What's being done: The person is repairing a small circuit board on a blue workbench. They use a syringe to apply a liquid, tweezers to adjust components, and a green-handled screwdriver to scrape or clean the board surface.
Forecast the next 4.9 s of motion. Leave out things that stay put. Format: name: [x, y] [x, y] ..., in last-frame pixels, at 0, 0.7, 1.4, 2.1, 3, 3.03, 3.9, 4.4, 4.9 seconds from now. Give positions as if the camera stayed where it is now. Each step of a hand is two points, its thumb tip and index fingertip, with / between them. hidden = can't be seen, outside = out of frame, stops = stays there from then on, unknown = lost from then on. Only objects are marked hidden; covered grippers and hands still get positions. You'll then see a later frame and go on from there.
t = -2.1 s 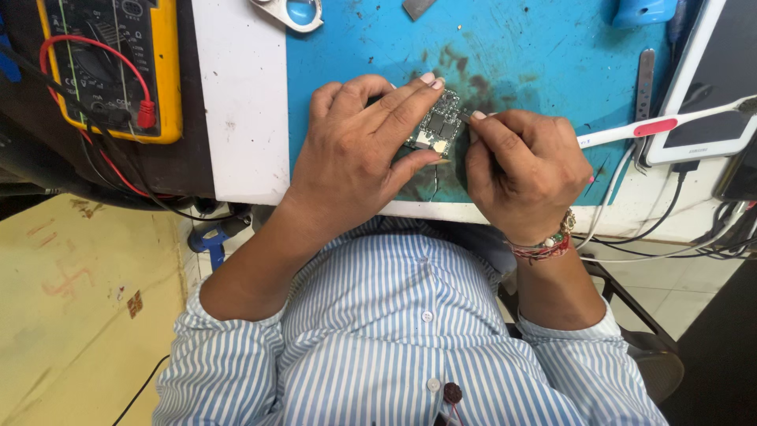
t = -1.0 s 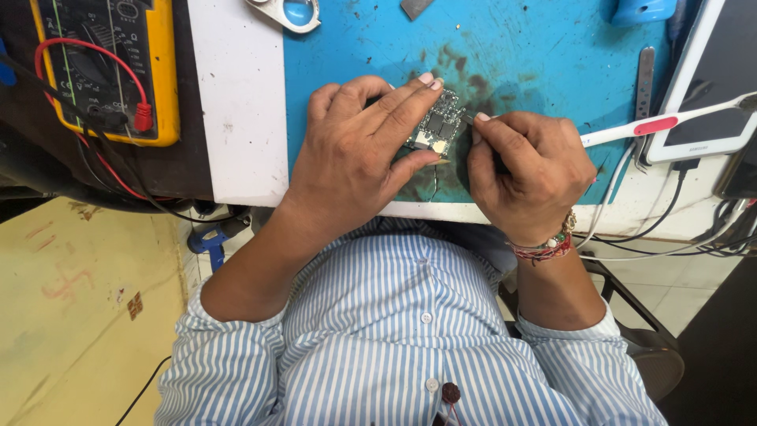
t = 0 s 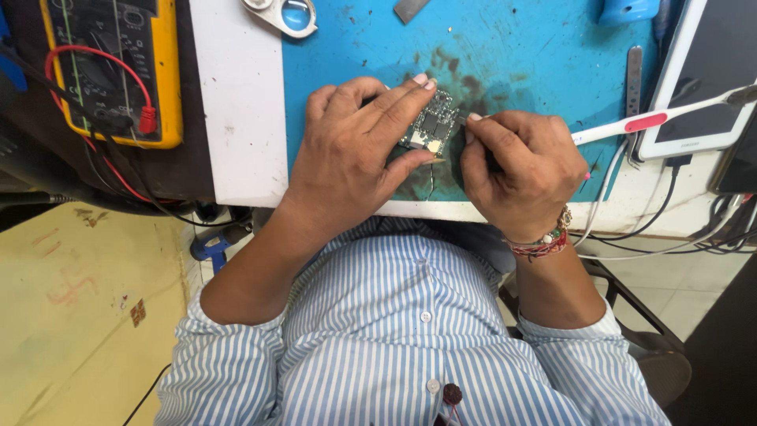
pink utility knife: [518, 147] [522, 147] [524, 145] [524, 144] [523, 144] [523, 145] [520, 131] [515, 146] [513, 147]
left hand: [431, 161]/[426, 83] [434, 161]/[429, 83] [434, 160]/[432, 83] [435, 160]/[433, 84] [435, 160]/[433, 84] [435, 159]/[433, 84] [450, 161]/[425, 72] [420, 153]/[433, 92] [418, 154]/[425, 123]
right hand: [475, 133]/[473, 118] [478, 135]/[475, 120] [475, 134]/[475, 118] [475, 136]/[474, 119] [474, 137]/[471, 119] [474, 136]/[472, 119] [486, 118]/[487, 105] [470, 137]/[468, 126] [465, 141]/[463, 127]

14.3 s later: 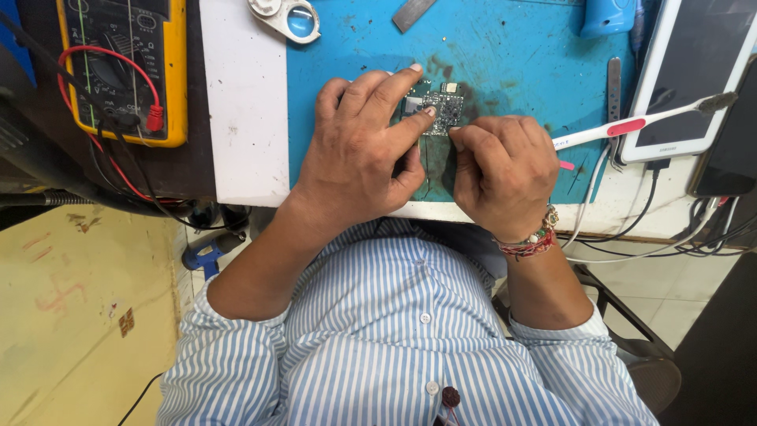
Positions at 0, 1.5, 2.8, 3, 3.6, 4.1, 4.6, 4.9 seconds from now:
pink utility knife: [509, 146] [517, 106] [517, 87] stops
clear plastic syringe: hidden outside [408, 119] [409, 120] [413, 114] [418, 118] stops
curved metal tweezers: [614, 108] [614, 108] [608, 105] [599, 106] [625, 55] [639, 88] [572, 107] [555, 108]
red and white toothbrush: [640, 124] [640, 124] [640, 124] [640, 124] [564, 152] [607, 138] stops
left hand: [412, 151]/[422, 115] [369, 82]/[374, 27] [408, 130]/[401, 92] [409, 132]/[403, 95] [413, 129]/[407, 90] [419, 132]/[414, 94] stops
right hand: [463, 138]/[460, 133] [472, 143]/[492, 113] [593, 116]/[610, 101] [589, 113]/[614, 93] [611, 53]/[620, 54] [604, 85]/[638, 71] [563, 108]/[560, 88] [547, 106]/[539, 97]

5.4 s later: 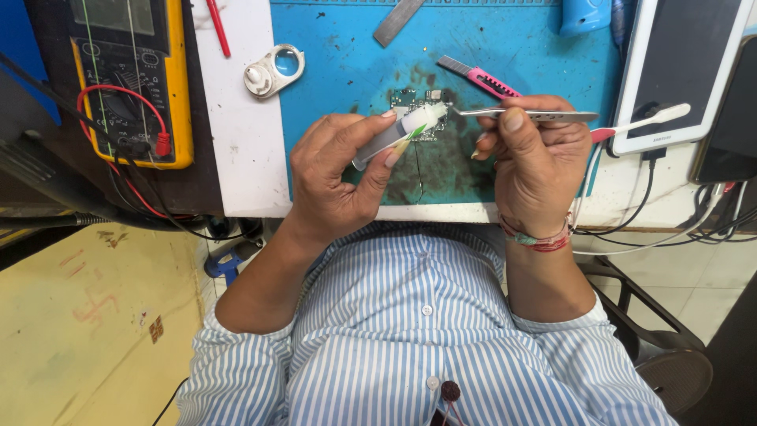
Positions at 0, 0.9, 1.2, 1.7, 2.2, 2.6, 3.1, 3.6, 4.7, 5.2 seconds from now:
clear plastic syringe: [396, 136] [296, 70] stops
curved metal tweezers: [528, 115] [473, 159] stops
left hand: [397, 149]/[387, 115] [398, 158]/[393, 131] stops
right hand: [518, 113]/[514, 103] [447, 144]/[459, 145] [440, 145]/[452, 146] stops

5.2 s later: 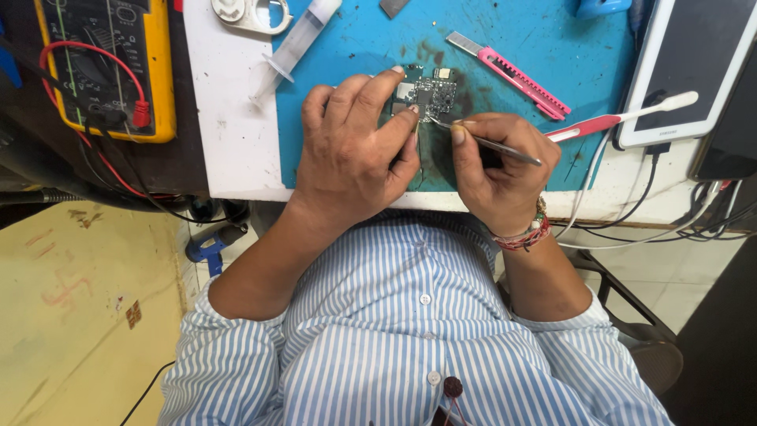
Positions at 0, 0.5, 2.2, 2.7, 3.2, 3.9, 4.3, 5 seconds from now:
small green circuit board: [426, 95] [427, 96] [445, 119] [445, 119] [445, 119] [440, 108] [426, 94] [429, 99]
curved metal tweezers: [490, 143] [489, 145] [546, 28] stops
green-handled soldering iron: hidden hidden hidden hidden outside [551, 172] [481, 193] [478, 192]
left hand: [413, 136]/[410, 111] [413, 137]/[409, 112] [393, 217]/[403, 190] [405, 212]/[417, 185] [410, 226]/[419, 206] [444, 141]/[438, 61] [406, 148]/[400, 116] [412, 146]/[407, 115]

